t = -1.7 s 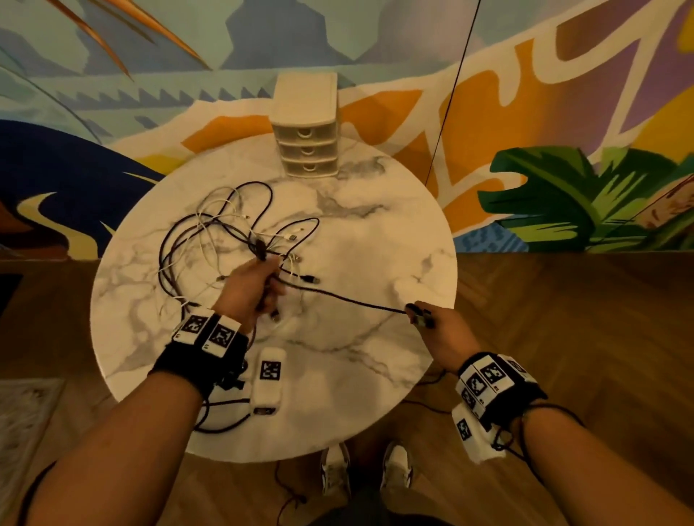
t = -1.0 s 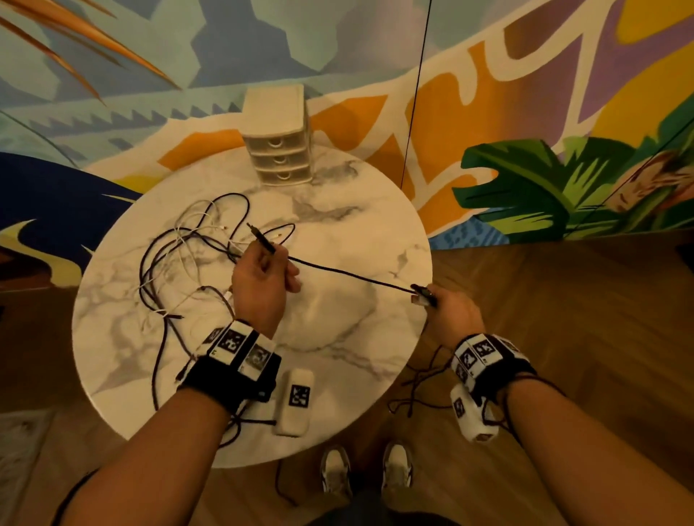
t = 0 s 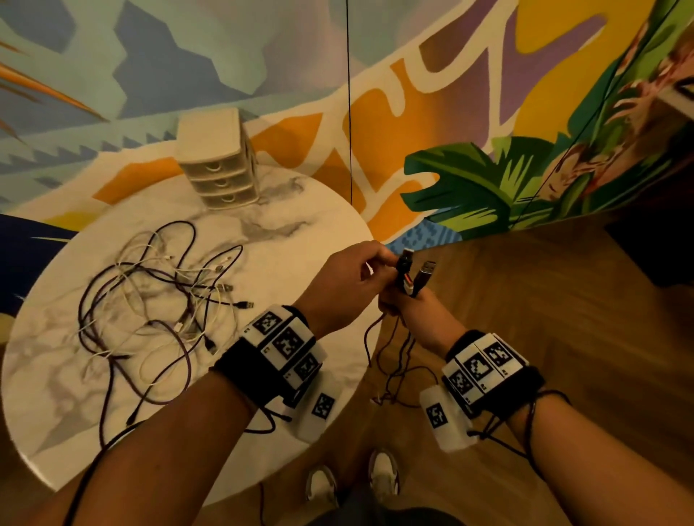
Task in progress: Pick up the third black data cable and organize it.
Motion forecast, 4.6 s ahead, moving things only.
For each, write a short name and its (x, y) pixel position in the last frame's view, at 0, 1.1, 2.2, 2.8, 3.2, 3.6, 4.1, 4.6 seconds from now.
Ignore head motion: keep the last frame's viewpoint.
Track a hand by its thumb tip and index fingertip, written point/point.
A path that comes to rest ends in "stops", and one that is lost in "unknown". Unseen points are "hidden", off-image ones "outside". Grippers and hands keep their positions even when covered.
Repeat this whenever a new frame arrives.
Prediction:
bundle of data cables: (408, 291) (411, 218) (440, 192) (439, 236) (438, 234) (428, 313) (429, 336) (417, 294)
left hand: (390, 266)/(396, 265) (440, 213)/(415, 245) (484, 147)/(468, 181) (472, 206)/(456, 228) (470, 227)/(457, 194) (461, 224)/(451, 232) (478, 259)/(458, 261) (377, 283)/(369, 279)
right hand: (386, 286)/(385, 299) (382, 282)/(385, 285) (440, 354)/(448, 336) (419, 256)/(413, 276) (407, 240)/(393, 231) (415, 262)/(412, 279) (407, 297)/(406, 286) (394, 285)/(398, 309)

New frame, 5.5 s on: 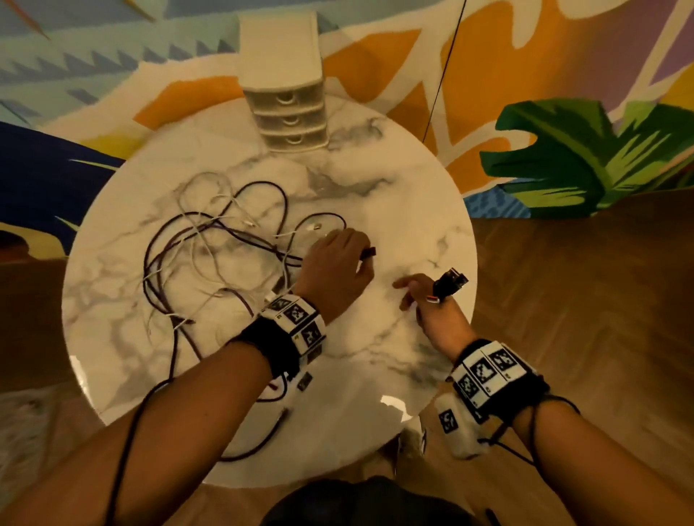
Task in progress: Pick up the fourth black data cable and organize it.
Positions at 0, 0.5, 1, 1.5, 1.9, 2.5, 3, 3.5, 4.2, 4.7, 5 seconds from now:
bundle of data cables: (445, 286) (386, 251) (459, 264) (519, 262) (432, 261) (503, 250) (473, 248) (530, 265) (682, 311) (672, 260) (682, 219)
black data cable: (276, 190) (265, 208) (333, 265) (389, 275) (401, 275) (392, 211) (413, 284) (534, 312) outside hidden hidden
left hand: (373, 258)/(367, 252) (363, 231)/(366, 221) (287, 269)/(282, 259) (298, 276)/(297, 278) (382, 270)/(381, 263) (303, 282)/(303, 292) (367, 286)/(361, 294) (495, 300)/(495, 310) (649, 347)/(658, 312) outside outside
right hand: (414, 286)/(395, 289) (354, 250)/(335, 246) (461, 201)/(442, 258) (569, 171)/(537, 243) (394, 252)/(387, 306) (496, 207)/(450, 219) (447, 229)/(414, 262) (510, 247)/(475, 276) (676, 271)/(614, 281) (561, 318)/(559, 328) (556, 316)/(574, 343)

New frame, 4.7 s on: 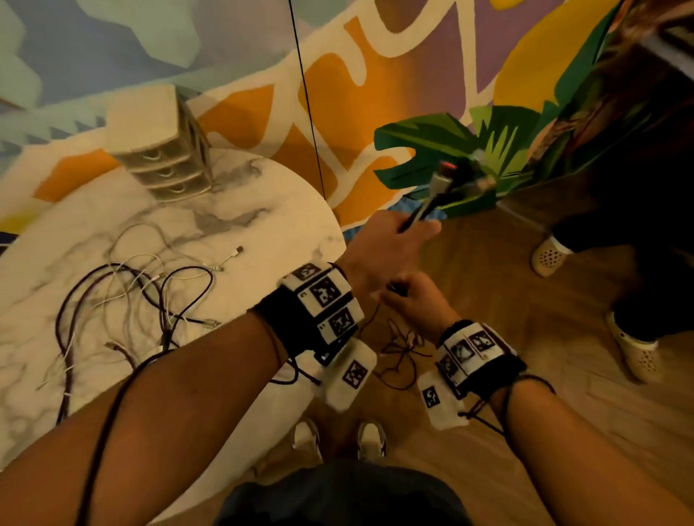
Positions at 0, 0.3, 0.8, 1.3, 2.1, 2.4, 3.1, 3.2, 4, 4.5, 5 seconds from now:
bundle of data cables: (410, 226) (422, 194) (430, 185) (422, 244) (431, 175) (419, 206) (389, 222) (401, 232) (385, 245) (360, 261) (324, 348)
left hand: (430, 224)/(409, 247) (447, 166)/(419, 186) (458, 139)/(410, 153) (449, 252)/(414, 263) (447, 167)/(445, 173) (428, 205)/(422, 213) (414, 180)/(414, 218) (434, 218)/(427, 241) (408, 220)/(394, 211) (357, 234)/(358, 227) (371, 266)/(366, 268)
right hand: (371, 292)/(373, 301) (407, 296)/(420, 316) (423, 311)/(426, 327) (410, 269)/(407, 270) (425, 304)/(436, 324) (394, 289)/(400, 279) (430, 322)/(423, 313) (419, 276)/(406, 255) (357, 242)/(343, 243) (335, 249)/(323, 275) (336, 262)/(323, 265)

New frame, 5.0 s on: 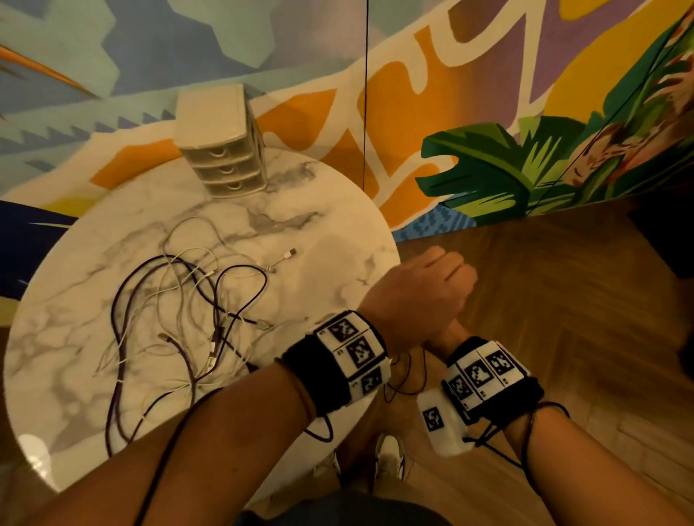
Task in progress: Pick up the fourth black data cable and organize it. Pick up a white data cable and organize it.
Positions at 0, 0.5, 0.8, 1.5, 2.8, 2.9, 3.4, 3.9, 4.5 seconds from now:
bundle of data cables: (407, 369) (410, 289) (404, 304) (321, 312) (350, 311) (352, 309) (373, 314) (385, 313) (385, 317)
white data cable: (182, 271) (182, 271) (182, 271) (265, 325) (311, 352) (311, 352) (380, 280) (349, 323) (285, 353)
left hand: (464, 289)/(457, 290) (427, 280)/(417, 269) (270, 343)/(269, 327) (281, 333)/(284, 335) (322, 283)/(331, 286) (328, 285)/(344, 285) (365, 289)/(377, 285) (338, 344)/(341, 317) (207, 373)/(207, 384)
right hand: (424, 281)/(405, 282) (383, 302)/(363, 298) (379, 304)/(353, 313) (286, 311)/(271, 324) (315, 315)/(315, 340) (322, 319)/(318, 345) (331, 309)/(319, 355) (358, 291)/(334, 292) (346, 292)/(318, 298)

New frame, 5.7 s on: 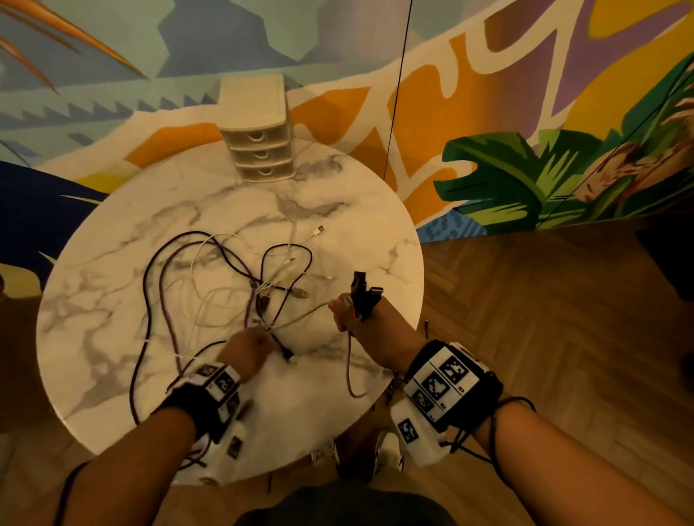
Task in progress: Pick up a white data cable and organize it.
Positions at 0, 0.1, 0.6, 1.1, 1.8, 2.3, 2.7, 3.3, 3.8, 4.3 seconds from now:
bundle of data cables: (364, 302) (374, 300) (403, 274) (394, 273) (425, 253) (457, 248) (525, 264) (639, 298) (659, 266) (603, 241)
white data cable: (304, 316) (304, 300) (331, 233) (338, 255) (340, 267) (374, 325) (473, 247) (528, 358) (596, 353) (662, 247)
left hand: (273, 342)/(271, 347) (232, 308)/(228, 313) (258, 260)/(255, 297) (314, 270)/(301, 292) (236, 286)/(235, 295) (341, 393)/(316, 393) (464, 248)/(457, 271) (482, 310)/(490, 284) (653, 286)/(661, 292) (665, 236)/(645, 254)
right hand: (328, 299)/(343, 327) (335, 296)/(350, 325) (384, 276)/(376, 291) (357, 256)/(351, 300) (401, 228)/(375, 257) (436, 228)/(418, 260) (503, 236)/(476, 271) (627, 256)/(574, 290) (676, 212)/(610, 220) (503, 288)/(513, 307)

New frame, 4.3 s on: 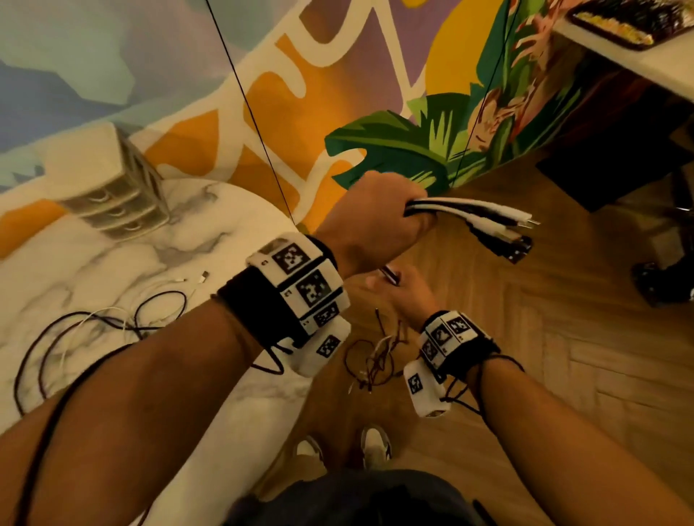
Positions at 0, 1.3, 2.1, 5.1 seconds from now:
bundle of data cables: (410, 215) (393, 192) (388, 249) (313, 288)
white data cable: (455, 206) (420, 189) (413, 247) hidden
left hand: (434, 202)/(415, 227) (397, 182)/(395, 192) (390, 251)/(388, 257) (310, 274)/(299, 252)
right hand: (363, 279)/(377, 294) (407, 306)/(414, 325) (370, 282)/(366, 269) (297, 293)/(303, 279)

